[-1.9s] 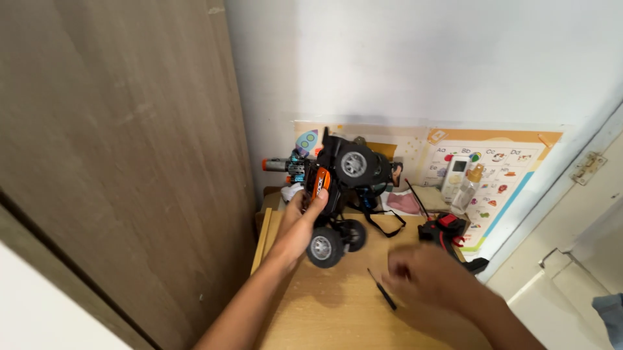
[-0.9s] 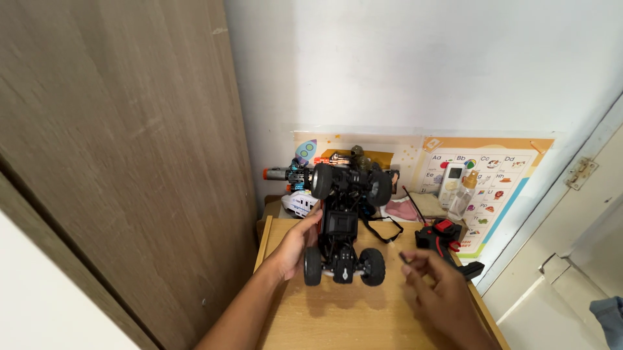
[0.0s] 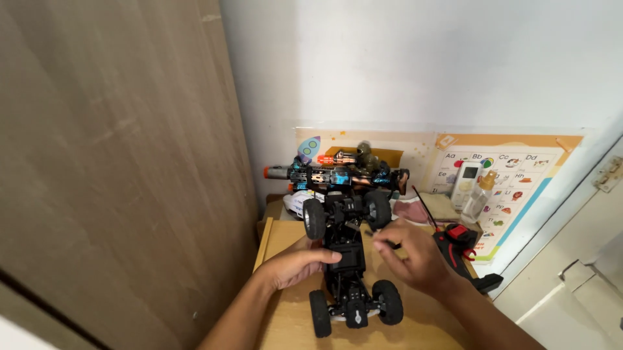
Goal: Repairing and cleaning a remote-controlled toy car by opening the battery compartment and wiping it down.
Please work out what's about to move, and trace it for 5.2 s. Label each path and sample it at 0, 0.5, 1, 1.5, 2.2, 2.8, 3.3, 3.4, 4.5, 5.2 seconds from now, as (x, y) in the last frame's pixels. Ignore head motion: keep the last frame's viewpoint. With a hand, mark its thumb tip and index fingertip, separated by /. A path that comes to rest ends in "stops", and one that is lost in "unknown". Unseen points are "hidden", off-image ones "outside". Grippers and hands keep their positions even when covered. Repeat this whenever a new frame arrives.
small black screwdriver: (381, 239) (381, 245) (379, 243) (376, 246) (374, 247) (375, 241) (356, 232) stops
left hand: (337, 257)/(344, 234) (340, 262)/(336, 229) (342, 268)/(338, 227) (340, 269)/(337, 227) (344, 266)/(344, 229) (345, 263)/(339, 221) (338, 261)/(338, 225) (338, 261)/(335, 225) stops
right hand: (378, 245)/(383, 237) (382, 251)/(381, 238) (382, 245)/(382, 238) (379, 249)/(375, 239) (374, 250)/(373, 242) (370, 239)/(384, 243) (355, 226)/(369, 231) (356, 227)/(370, 232) (358, 234)/(370, 231) (357, 238)/(363, 234)

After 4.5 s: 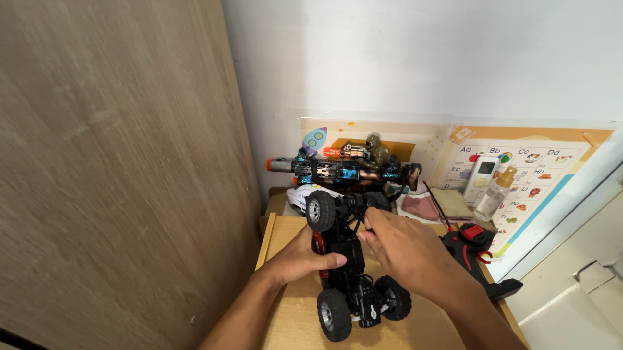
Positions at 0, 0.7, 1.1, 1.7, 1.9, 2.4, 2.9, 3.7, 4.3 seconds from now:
right hand: (364, 234)/(378, 230) (364, 241)/(371, 235) (368, 230)/(382, 227) (368, 226)/(385, 228) (363, 230)/(382, 232) (360, 233)/(384, 231) (362, 243)/(363, 231) (359, 245)/(353, 231) (352, 249)/(357, 242)

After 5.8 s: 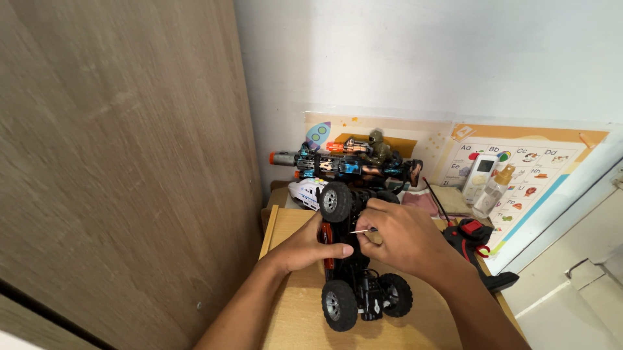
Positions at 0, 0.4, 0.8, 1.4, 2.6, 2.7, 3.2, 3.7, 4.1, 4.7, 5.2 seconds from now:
small black screwdriver: (366, 230) (367, 232) (374, 234) (371, 230) (371, 236) (372, 236) (374, 239) (374, 245) (410, 239) (413, 256) (413, 257)
left hand: (350, 252)/(341, 212) (349, 253)/(342, 212) (349, 252)/(342, 212) (348, 250)/(343, 214) (350, 248)/(342, 219) (350, 247)/(342, 219) (348, 247)/(346, 219) (349, 247)/(342, 218) (346, 248)/(341, 214) (341, 246)/(337, 216) (339, 245)/(333, 218)
right hand: (365, 239)/(365, 231) (365, 241)/(369, 234) (366, 242)/(370, 230) (367, 243)/(369, 233) (371, 243)/(372, 233) (371, 243)/(372, 233) (370, 247)/(369, 232) (368, 248)/(373, 239) (406, 248)/(404, 239) (409, 269)/(408, 263) (414, 270)/(417, 256)

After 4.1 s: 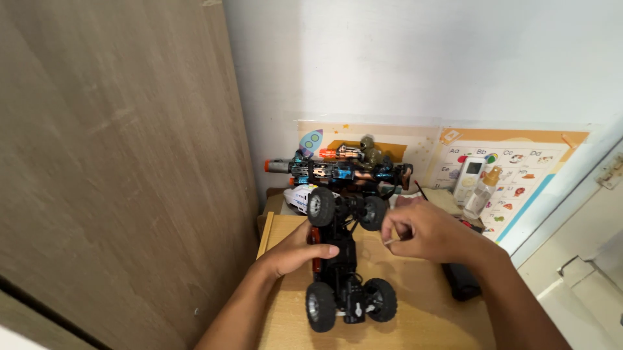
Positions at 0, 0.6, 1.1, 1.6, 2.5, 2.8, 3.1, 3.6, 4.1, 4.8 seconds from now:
small black screwdriver: (395, 240) (400, 256) (401, 257) (414, 272) stops
black battery cover: (344, 254) (339, 254) (337, 253) (335, 253) (328, 257) (327, 257) (328, 255) (336, 256) (340, 257) (339, 251)
left hand: (335, 251)/(332, 218) (330, 249)/(328, 220) (329, 248)/(324, 222) (327, 248)/(326, 222) (316, 233)/(326, 223) (315, 233)/(326, 222) (316, 233)/(323, 218) (324, 238)/(326, 214) (328, 236)/(335, 215) (325, 233)/(331, 215)
right hand: (392, 249)/(391, 240) (397, 270)/(397, 264) (402, 271)/(405, 257) (384, 244)/(391, 230) (355, 265)/(348, 236) (354, 264)/(348, 239) (355, 264)/(349, 240) (346, 273)/(342, 245) (331, 277)/(343, 240) (324, 269)/(345, 239)

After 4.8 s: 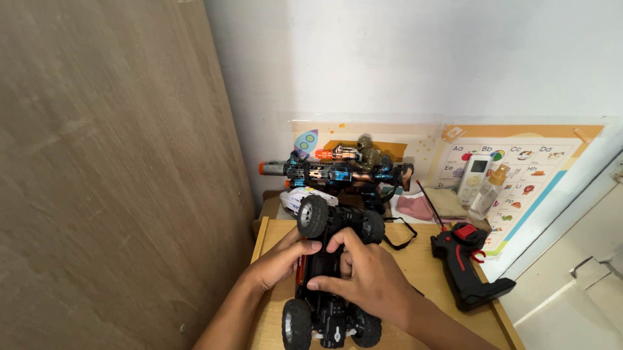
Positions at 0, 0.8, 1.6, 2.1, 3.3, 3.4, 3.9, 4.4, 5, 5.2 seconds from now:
black battery cover: (329, 264) (332, 268) (358, 252) (358, 246) (372, 224) (363, 225) (353, 235) (343, 241) (336, 234) (334, 231)
pink cloth: (415, 207) (415, 207) (415, 207) (415, 207) (415, 207) (415, 207) (415, 207) (415, 207) (415, 207) (395, 206)
left hand: (316, 244)/(324, 223) (316, 245)/(325, 222) (313, 239)/(317, 219) (331, 242)/(316, 228) (324, 235)/(305, 237) (324, 235)/(301, 234) (320, 240)/(323, 224) (332, 250)/(329, 248) (328, 244)/(322, 243) (326, 240)/(324, 236)
right hand: (313, 285)/(336, 252) (330, 280)/(345, 256) (374, 257)/(378, 257) (377, 250)/(375, 248) (367, 244)/(373, 231) (365, 245)/(366, 234) (368, 242)/(360, 244) (355, 253)/(349, 252) (416, 217)/(419, 219) (408, 233)/(406, 222)

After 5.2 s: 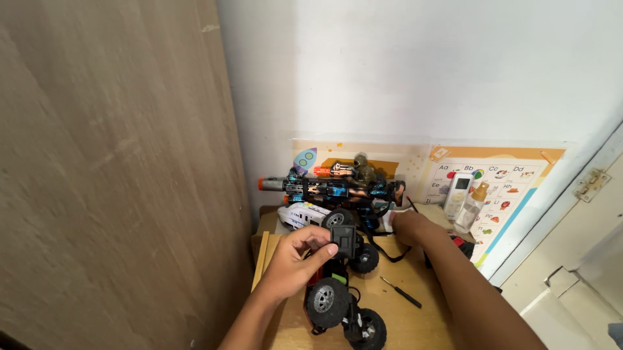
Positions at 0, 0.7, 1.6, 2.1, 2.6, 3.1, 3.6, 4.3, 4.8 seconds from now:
black battery cover: (343, 241) (335, 232) (338, 228) (337, 231) (344, 240) (340, 233) (335, 237) (332, 235) (329, 228)
pink cloth: (395, 218) (377, 208) (386, 212) (375, 227) (384, 215) (383, 221) (379, 221) (384, 231) (389, 239)
left hand: (335, 250)/(333, 246) (331, 244)/(323, 245) (338, 242)/(333, 208) (333, 239)/(337, 216) (333, 240)/(342, 217) (345, 243)/(347, 213) (338, 237)/(342, 222) (338, 238)/(339, 219) (331, 233)/(333, 217)
right hand: (404, 245)/(402, 235) (386, 205)/(397, 191) (383, 220)/(382, 217) (354, 255)/(350, 241) (363, 244)/(354, 225) (358, 247)/(351, 226) (358, 243)/(351, 219) (351, 246)/(343, 223) (354, 253)/(345, 228)

